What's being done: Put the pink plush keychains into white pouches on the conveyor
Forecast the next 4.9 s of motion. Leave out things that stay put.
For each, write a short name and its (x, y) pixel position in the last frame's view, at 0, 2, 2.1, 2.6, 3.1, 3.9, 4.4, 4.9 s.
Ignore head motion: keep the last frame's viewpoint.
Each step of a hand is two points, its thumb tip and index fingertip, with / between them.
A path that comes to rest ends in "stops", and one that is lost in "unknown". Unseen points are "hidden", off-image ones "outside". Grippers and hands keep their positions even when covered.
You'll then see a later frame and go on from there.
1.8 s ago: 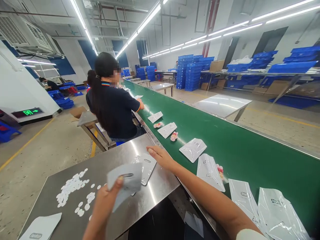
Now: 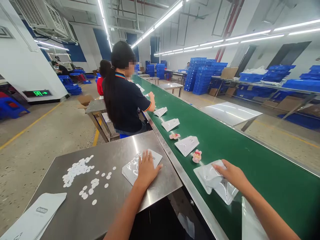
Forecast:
white pouch: (210, 175) (257, 227) (257, 227) (257, 227) hidden hidden hidden hidden
white pouch: (145, 164) hidden (230, 192) (257, 213) (257, 213) (257, 213) (257, 213) hidden
white pouch: hidden (139, 166) (139, 166) (139, 166) (141, 165) (183, 195) (188, 201) (190, 186)
pink plush keychain: (174, 136) (174, 136) (174, 136) (174, 136) (174, 136) (211, 184) (202, 202) hidden
left hand: (162, 166)/(153, 154) (165, 175)/(161, 162) (150, 167)/(146, 157) (146, 168)/(149, 162) (142, 174)/(149, 166) (188, 202)/(183, 200) (192, 213)/(190, 202) (184, 194)/(181, 172)

